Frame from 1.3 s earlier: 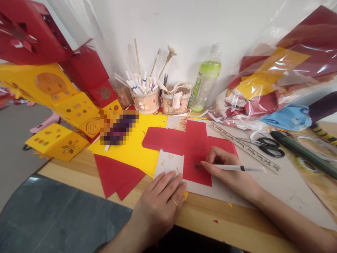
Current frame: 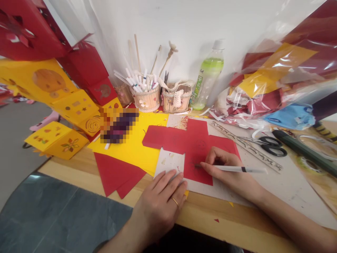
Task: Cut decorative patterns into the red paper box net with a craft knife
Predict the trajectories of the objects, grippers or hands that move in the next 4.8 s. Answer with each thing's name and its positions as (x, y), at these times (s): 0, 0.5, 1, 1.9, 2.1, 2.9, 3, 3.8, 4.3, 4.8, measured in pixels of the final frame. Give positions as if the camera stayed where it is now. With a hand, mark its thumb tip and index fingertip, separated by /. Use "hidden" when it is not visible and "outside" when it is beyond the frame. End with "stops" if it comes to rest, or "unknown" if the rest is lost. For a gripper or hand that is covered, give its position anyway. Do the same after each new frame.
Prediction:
white marker with black band: (233, 169) (243, 162) (236, 168) (233, 169) (233, 169) (235, 169) (234, 168) (238, 168) stops
right hand: (201, 163)/(213, 169) (208, 152)/(221, 163) (204, 161)/(216, 168) (201, 162)/(213, 168) (201, 161)/(212, 168) (202, 163)/(215, 169) (202, 162)/(214, 169) (205, 160)/(217, 167) (204, 160)/(215, 167) unknown

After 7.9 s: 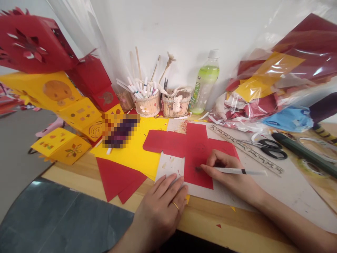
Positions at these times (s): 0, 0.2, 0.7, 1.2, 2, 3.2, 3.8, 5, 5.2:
white marker with black band: (234, 171) (234, 170) (234, 171) (232, 172) (236, 173) (236, 173) (235, 171) (291, 148) (259, 145)
right hand: (202, 164)/(213, 171) (201, 164)/(213, 171) (201, 166)/(214, 173) (201, 167)/(212, 172) (203, 167)/(215, 174) (202, 167)/(215, 173) (203, 164)/(215, 171) (248, 133)/(252, 142) (238, 137)/(230, 135)

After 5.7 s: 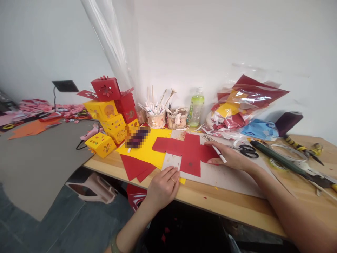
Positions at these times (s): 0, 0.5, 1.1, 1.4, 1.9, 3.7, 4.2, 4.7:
red cross-shaped paper box net: (191, 150) (191, 152) (193, 153) (192, 152) (193, 149) (191, 141) (192, 143) (190, 145)
white marker with black band: (219, 153) (218, 152) (221, 149) (219, 149) (227, 148) (220, 150) (218, 155) (243, 150)
left hand: (178, 178)/(182, 172) (178, 178)/(182, 173) (178, 179)/(183, 173) (178, 175)/(183, 170) (174, 150)/(173, 146) (187, 128)/(186, 123) (206, 172)/(208, 165) (207, 178)/(203, 165)
right hand: (209, 157)/(204, 146) (208, 151)/(205, 146) (210, 147)/(206, 146) (208, 149)/(207, 143) (211, 147)/(211, 137) (210, 149)/(209, 143) (209, 154)/(208, 149) (232, 143)/(233, 145)

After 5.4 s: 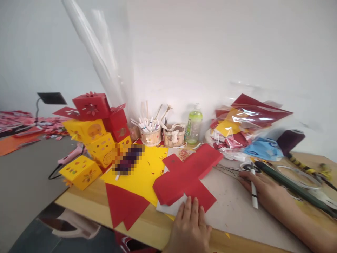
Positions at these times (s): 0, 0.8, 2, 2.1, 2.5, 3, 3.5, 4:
white marker with black band: (254, 189) (270, 182) (226, 179) (221, 177) (219, 178) (212, 172) (206, 174) (204, 176)
metal stencil ruler: (232, 171) (245, 171) (256, 189) stops
left hand: (208, 220)/(202, 206) (208, 224)/(202, 207) (205, 227)/(211, 214) (205, 226)/(209, 208) (189, 224)/(190, 229) (204, 207)/(201, 189) (204, 203)/(201, 201) (194, 205)/(194, 210)
right hand: (242, 181)/(240, 177) (264, 180)/(261, 175) (218, 175)/(213, 164) (217, 178)/(209, 165) (217, 175)/(209, 168) (216, 177)/(202, 156) (199, 176)/(194, 157) (196, 173)/(193, 167)

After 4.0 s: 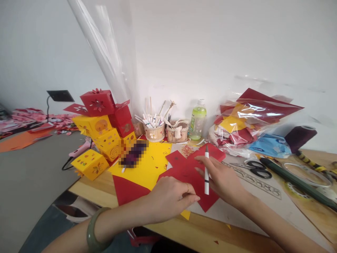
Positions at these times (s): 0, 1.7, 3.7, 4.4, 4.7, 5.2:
white marker with black band: (207, 171) (226, 179) (205, 173) hidden hidden hidden
white marker with green tip: hidden hidden (243, 162) (197, 146) (196, 149) (194, 149)
left hand: (196, 197)/(196, 202) (163, 119)/(159, 115) (162, 209)/(164, 216) (180, 176)/(179, 167) stops
right hand: (199, 168)/(196, 162) (225, 175)/(213, 169) (234, 150)/(231, 168) (179, 149)/(177, 145) (179, 150)/(178, 148) (180, 152)/(186, 154)

